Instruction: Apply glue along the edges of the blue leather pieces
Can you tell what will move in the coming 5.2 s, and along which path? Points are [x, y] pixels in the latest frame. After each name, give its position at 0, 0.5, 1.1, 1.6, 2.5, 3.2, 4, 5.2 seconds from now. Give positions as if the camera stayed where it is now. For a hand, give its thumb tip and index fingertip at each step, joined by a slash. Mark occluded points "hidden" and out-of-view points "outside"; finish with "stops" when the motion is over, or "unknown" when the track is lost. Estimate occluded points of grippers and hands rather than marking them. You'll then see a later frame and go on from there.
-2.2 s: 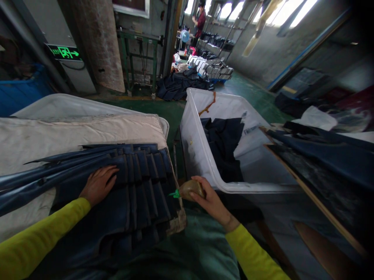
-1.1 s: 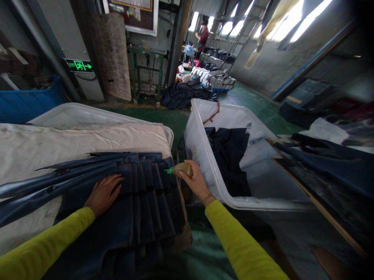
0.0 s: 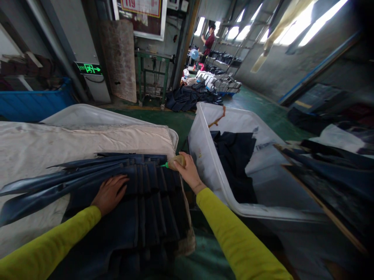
glue squeeze bottle with green nozzle: [176, 163] [181, 175] [184, 184] [190, 199] [201, 220] [193, 205] [189, 195] [175, 163]
right hand: [175, 163]/[179, 153] [182, 171]/[183, 162] [186, 178]/[185, 170] [190, 195]/[187, 182] [200, 214]/[196, 199] [193, 206]/[192, 191] [189, 198]/[189, 184] [175, 165]/[178, 156]

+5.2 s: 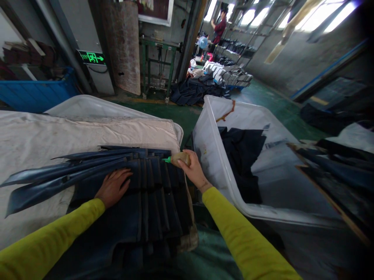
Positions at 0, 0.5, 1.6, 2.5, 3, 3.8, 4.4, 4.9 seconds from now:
glue squeeze bottle with green nozzle: [180, 159] [175, 156] [179, 173] [186, 201] [190, 207] [185, 193] [184, 187] [179, 177]
right hand: [180, 161]/[183, 151] [175, 157]/[178, 147] [178, 169]/[178, 161] [187, 194]/[184, 184] [192, 204]/[189, 191] [187, 195]/[188, 181] [185, 191]/[186, 177] [180, 180]/[181, 168]

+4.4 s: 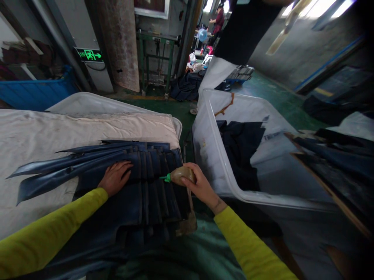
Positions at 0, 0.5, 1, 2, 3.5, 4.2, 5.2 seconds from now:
glue squeeze bottle with green nozzle: [182, 176] [177, 166] [172, 151] [166, 148] [173, 173] [181, 197] [174, 186]
right hand: [183, 179]/[184, 167] [178, 169]/[179, 158] [172, 152]/[174, 143] [166, 147]/[168, 140] [173, 172]/[172, 162] [181, 191]/[177, 181] [175, 186]/[173, 173]

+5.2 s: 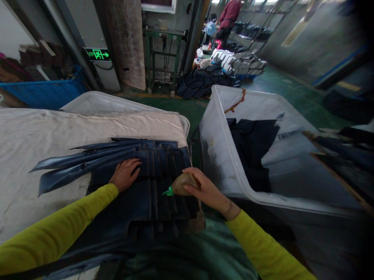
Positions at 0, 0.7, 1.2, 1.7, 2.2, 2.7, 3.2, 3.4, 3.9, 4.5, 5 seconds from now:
glue squeeze bottle with green nozzle: [184, 184] [179, 170] [174, 152] [176, 156] [172, 155] [169, 146] [173, 162] [173, 164] [173, 169] [177, 186] [176, 196]
right hand: [185, 185]/[183, 171] [179, 173]/[180, 160] [173, 155]/[175, 144] [175, 154]/[176, 145] [171, 155]/[172, 145] [168, 147]/[171, 138] [173, 158]/[173, 151] [173, 159]/[173, 152] [173, 165]/[172, 156] [174, 181]/[172, 172] [176, 190]/[172, 178]

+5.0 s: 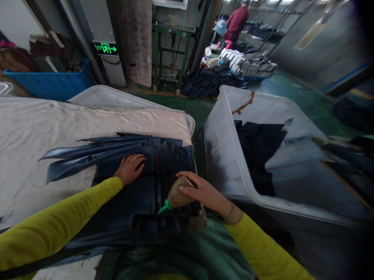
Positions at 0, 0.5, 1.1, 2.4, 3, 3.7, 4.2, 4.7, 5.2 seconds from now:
glue squeeze bottle with green nozzle: [181, 193] [178, 172] [178, 168] [180, 156] [196, 167] [199, 170] [186, 187] [171, 189] [169, 192]
right hand: [181, 187]/[177, 175] [179, 173]/[178, 161] [179, 168]/[178, 156] [183, 150]/[182, 146] [202, 159]/[187, 159] [205, 163]/[193, 160] [191, 177]/[184, 171] [168, 183]/[166, 171] [168, 188]/[166, 175]

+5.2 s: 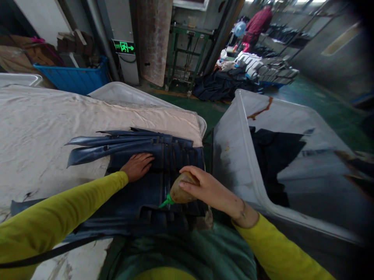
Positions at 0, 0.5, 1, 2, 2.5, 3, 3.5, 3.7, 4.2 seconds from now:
glue squeeze bottle with green nozzle: [183, 188] [184, 185] [182, 174] [183, 165] [181, 153] [181, 142] [180, 143] [179, 143] [180, 157]
right hand: [182, 184]/[180, 171] [183, 181]/[181, 170] [182, 174]/[180, 161] [183, 166]/[183, 154] [181, 155]/[181, 144] [180, 144]/[183, 135] [180, 144]/[183, 135] [179, 144]/[182, 135] [180, 153]/[180, 147]

